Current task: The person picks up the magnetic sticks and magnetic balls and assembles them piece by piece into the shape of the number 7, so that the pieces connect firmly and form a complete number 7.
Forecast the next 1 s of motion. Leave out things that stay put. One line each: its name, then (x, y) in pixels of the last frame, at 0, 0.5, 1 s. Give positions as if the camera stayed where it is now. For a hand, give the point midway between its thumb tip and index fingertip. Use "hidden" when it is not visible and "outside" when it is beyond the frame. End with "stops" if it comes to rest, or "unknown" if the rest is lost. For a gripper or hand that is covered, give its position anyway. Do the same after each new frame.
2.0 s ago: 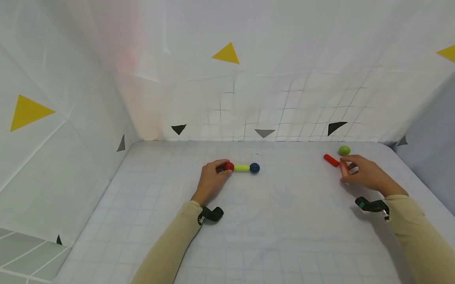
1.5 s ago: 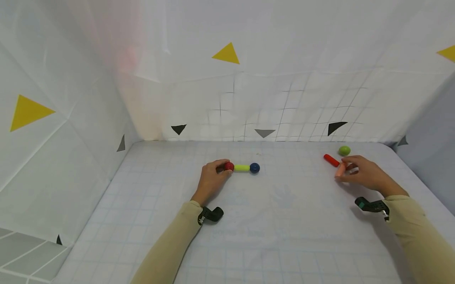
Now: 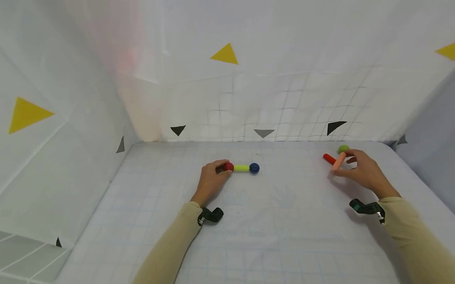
peach-orange magnetic stick: (339, 162) (324, 160) (305, 163)
right hand: (343, 163) (327, 160) (310, 162)

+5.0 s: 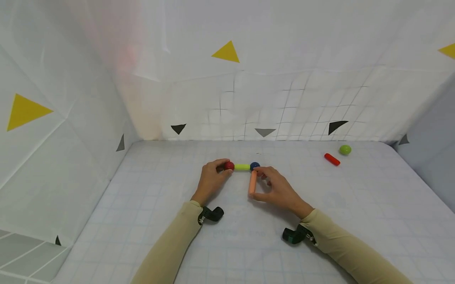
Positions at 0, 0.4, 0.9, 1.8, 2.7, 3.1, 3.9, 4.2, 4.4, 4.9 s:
left hand: (236, 165) (236, 166) (235, 160) (257, 182) stops
right hand: (257, 183) (255, 185) (255, 185) (256, 184) (275, 168) (301, 159) (333, 157) (338, 159) (337, 161) (335, 163)

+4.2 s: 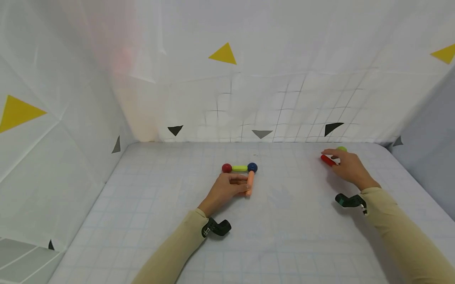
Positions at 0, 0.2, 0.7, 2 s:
short red magnetic stick: (328, 161) (328, 162) (326, 163) (301, 164)
right hand: (334, 160) (333, 162) (331, 164) (306, 164)

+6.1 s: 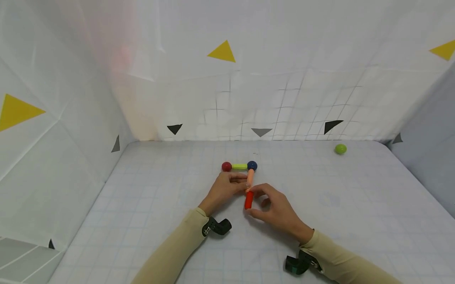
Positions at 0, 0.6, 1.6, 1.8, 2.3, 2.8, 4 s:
short red magnetic stick: (249, 200) (254, 201) (255, 199) (248, 199) (240, 200) (244, 206) (243, 216)
right hand: (253, 202) (254, 205) (257, 200) (259, 199) (249, 205) (249, 212) (248, 216)

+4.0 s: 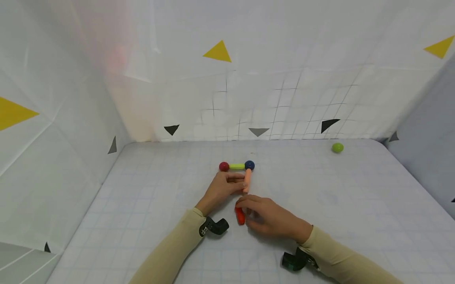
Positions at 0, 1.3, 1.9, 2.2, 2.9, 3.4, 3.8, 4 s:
short red magnetic stick: (240, 215) (238, 215) (244, 213) (245, 208) (244, 202) stops
left hand: (251, 182) (251, 181) (252, 182) (252, 181) (252, 181) (251, 181) (248, 191) (248, 192)
right hand: (245, 216) (245, 218) (246, 216) (248, 208) (248, 203) stops

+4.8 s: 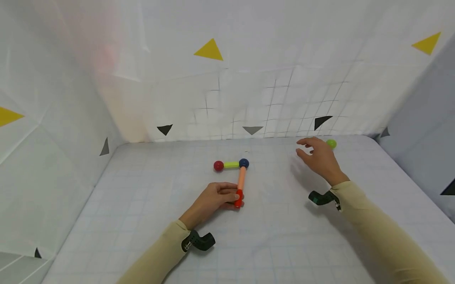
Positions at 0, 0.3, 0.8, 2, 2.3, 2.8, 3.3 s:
green magnetic ball: (331, 144) hidden hidden (321, 144) (317, 145) (307, 149) (293, 157)
right hand: (302, 147) (316, 139) (325, 138) (323, 143) (318, 143) (309, 149) (297, 156)

